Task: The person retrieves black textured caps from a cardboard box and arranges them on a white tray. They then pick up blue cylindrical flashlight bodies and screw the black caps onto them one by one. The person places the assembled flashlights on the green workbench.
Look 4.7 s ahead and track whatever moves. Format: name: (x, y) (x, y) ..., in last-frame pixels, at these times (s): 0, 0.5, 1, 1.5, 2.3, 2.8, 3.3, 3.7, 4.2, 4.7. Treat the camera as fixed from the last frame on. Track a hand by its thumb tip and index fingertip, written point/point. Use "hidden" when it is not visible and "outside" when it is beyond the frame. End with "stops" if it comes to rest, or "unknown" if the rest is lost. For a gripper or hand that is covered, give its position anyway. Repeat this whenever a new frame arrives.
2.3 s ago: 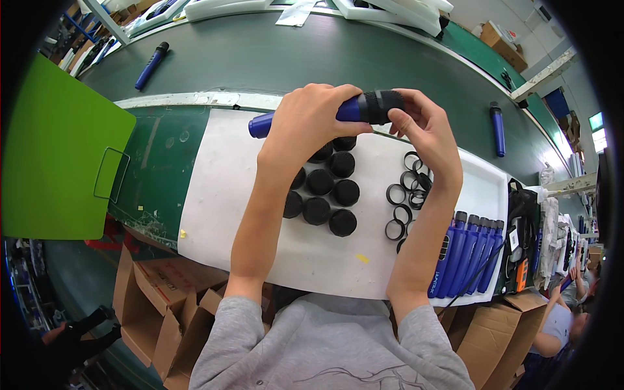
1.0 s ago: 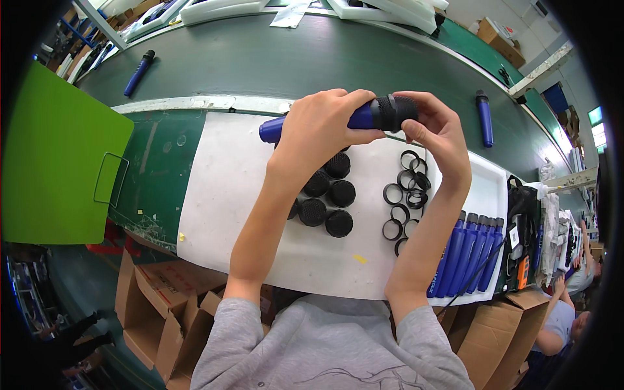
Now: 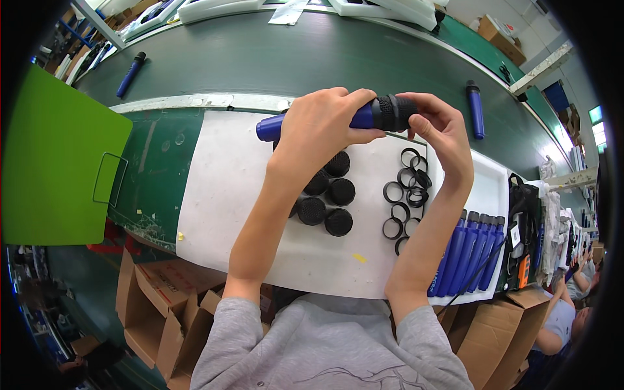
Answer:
blue microphone body: (317, 122) (315, 123) (340, 131) (367, 168) (364, 145) (355, 142) (347, 133) (353, 136) (359, 144) (375, 162)
black mesh cap: (397, 113) (392, 114) (413, 115) (432, 142) (421, 118) (418, 117) (414, 96) (425, 99) (431, 106) (437, 130)
left hand: (376, 134)/(366, 102) (373, 136)/(364, 104) (396, 140)/(374, 120) (411, 183)/(399, 175) (409, 151)/(392, 107) (404, 145)/(388, 107) (401, 130)/(377, 98) (408, 135)/(382, 104) (418, 142)/(393, 118) (430, 155)/(409, 152)
right hand: (407, 115)/(400, 101) (405, 103)/(396, 113) (430, 93)/(405, 64) (464, 117)/(430, 54) (426, 71)/(419, 65) (429, 74)/(417, 74) (440, 79)/(408, 73) (455, 97)/(429, 66) (461, 103)/(428, 69) (452, 99)/(421, 59)

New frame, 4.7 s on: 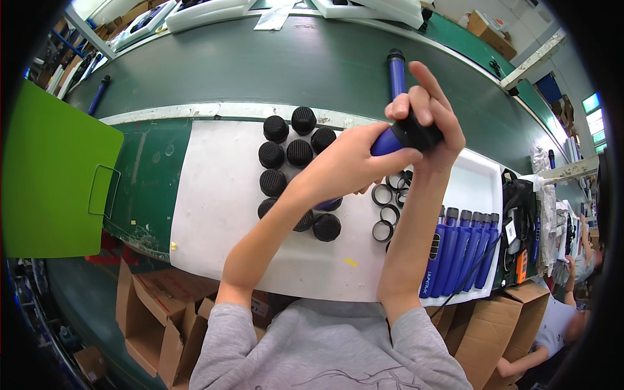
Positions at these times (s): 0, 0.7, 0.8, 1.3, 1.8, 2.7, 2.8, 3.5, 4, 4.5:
blue microphone body: (359, 166) (367, 158) (365, 168) (361, 166) (367, 163) (385, 211) (386, 202) (367, 169) (363, 179) (369, 151)
black mesh cap: (419, 131) (418, 126) (435, 139) (428, 136) (425, 131) (477, 173) (467, 171) (420, 136) (417, 141) (409, 127)
left hand: (414, 156)/(394, 154) (394, 161)/(384, 136) (398, 183)/(393, 161) (401, 181)/(393, 164) (405, 173)/(390, 159) (426, 222)/(426, 199) (420, 219)/(419, 200) (408, 173)/(400, 157) (398, 181)/(388, 169) (391, 160)/(381, 140)
right hand: (433, 97)/(401, 58) (436, 83)/(422, 52) (459, 102)/(429, 48) (446, 100)/(418, 49) (434, 91)/(416, 57) (484, 174)/(483, 123) (472, 166)/(470, 109) (416, 89)/(408, 66) (420, 101)/(395, 54) (410, 87)/(395, 60)

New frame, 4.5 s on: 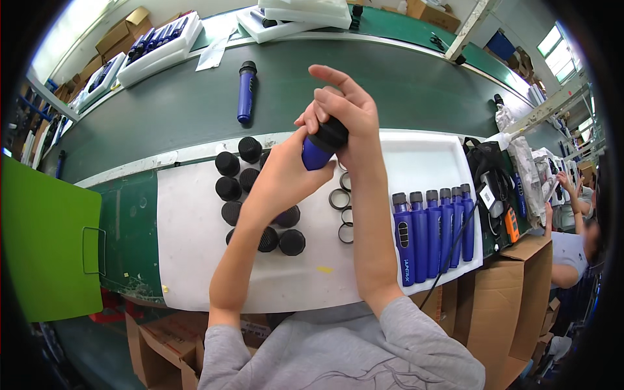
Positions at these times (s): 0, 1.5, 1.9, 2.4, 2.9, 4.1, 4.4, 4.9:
blue microphone body: (307, 164) (310, 96) (312, 101) (315, 87) (259, 102) stops
black mesh cap: (331, 133) (298, 66) (302, 73) (310, 66) (264, 73) stops
blue microphone body: (405, 239) (405, 239) (405, 239) (405, 239) (405, 244) (385, 208) (243, 192) (247, 183)
left hand: (331, 166)/(319, 150) outside/(90, 368) outside unknown
right hand: (323, 94)/(311, 72) (316, 101)/(328, 101) (339, 95)/(349, 100) (333, 91)/(349, 87) (408, 216)/(424, 211) (422, 203)/(444, 195) (352, 230)/(368, 209) (355, 207)/(375, 189)

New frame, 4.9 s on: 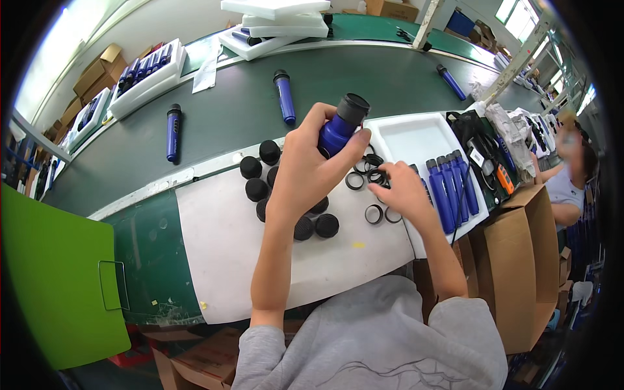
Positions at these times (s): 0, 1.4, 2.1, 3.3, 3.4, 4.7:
blue microphone body: (327, 144) (312, 130) (248, 142) (286, 153) stops
black plastic ring: hidden (330, 125) (239, 124) hidden hidden hidden
black mesh cap: hidden hidden (291, 159) (307, 100) stops
left hand: (360, 131)/(348, 129) (354, 145)/(325, 121) (269, 108)/(256, 110) (339, 131)/(307, 131) (338, 132)/(305, 128) (332, 133)/(307, 126)
right hand: (370, 186)/(382, 168) (335, 136)/(330, 101) (294, 168)/(295, 144) (320, 99)/(311, 92) (319, 99)/(315, 93) (316, 90)/(318, 89)

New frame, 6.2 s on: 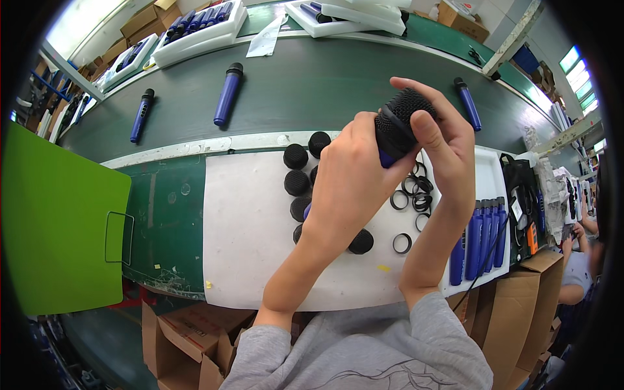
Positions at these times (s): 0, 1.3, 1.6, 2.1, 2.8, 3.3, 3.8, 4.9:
black mesh cap: (404, 118) (399, 115) (397, 117) (397, 115) (396, 117) (392, 116) (399, 118) (388, 113)
right hand: (414, 112)/(397, 87) (415, 117)/(402, 85) (400, 116)/(402, 93) (412, 117)/(401, 88) (404, 110)/(397, 88) (402, 104)/(391, 89) (404, 110)/(401, 97) (382, 101)/(382, 89)

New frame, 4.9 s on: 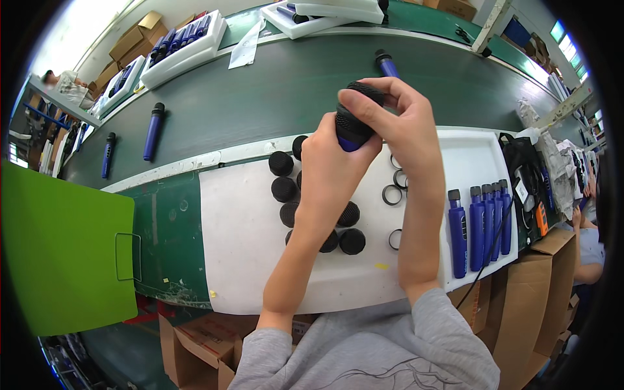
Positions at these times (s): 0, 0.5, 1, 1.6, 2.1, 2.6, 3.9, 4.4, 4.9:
blue microphone body: (335, 168) (335, 169) (334, 167) (331, 168) (330, 168) (331, 194) (362, 170) (362, 170) (354, 159)
black mesh cap: (359, 109) (358, 110) (354, 109) (350, 110) (350, 109) (356, 114) (416, 120) (419, 122) (394, 91)
left hand: (381, 134)/(361, 135) (377, 132)/(363, 138) (375, 132)/(363, 139) (373, 135)/(352, 138) (369, 138)/(352, 137) (382, 150)/(370, 157) (390, 178)/(379, 168) (394, 180)/(383, 160) (385, 146)/(373, 136)
right hand: (348, 98)/(352, 85) (354, 105)/(353, 89) (356, 103)/(345, 88) (347, 108)/(348, 90) (341, 104)/(336, 93) (377, 118)/(336, 89) (433, 109)/(407, 77) (420, 119)/(409, 96) (389, 83)/(373, 52)

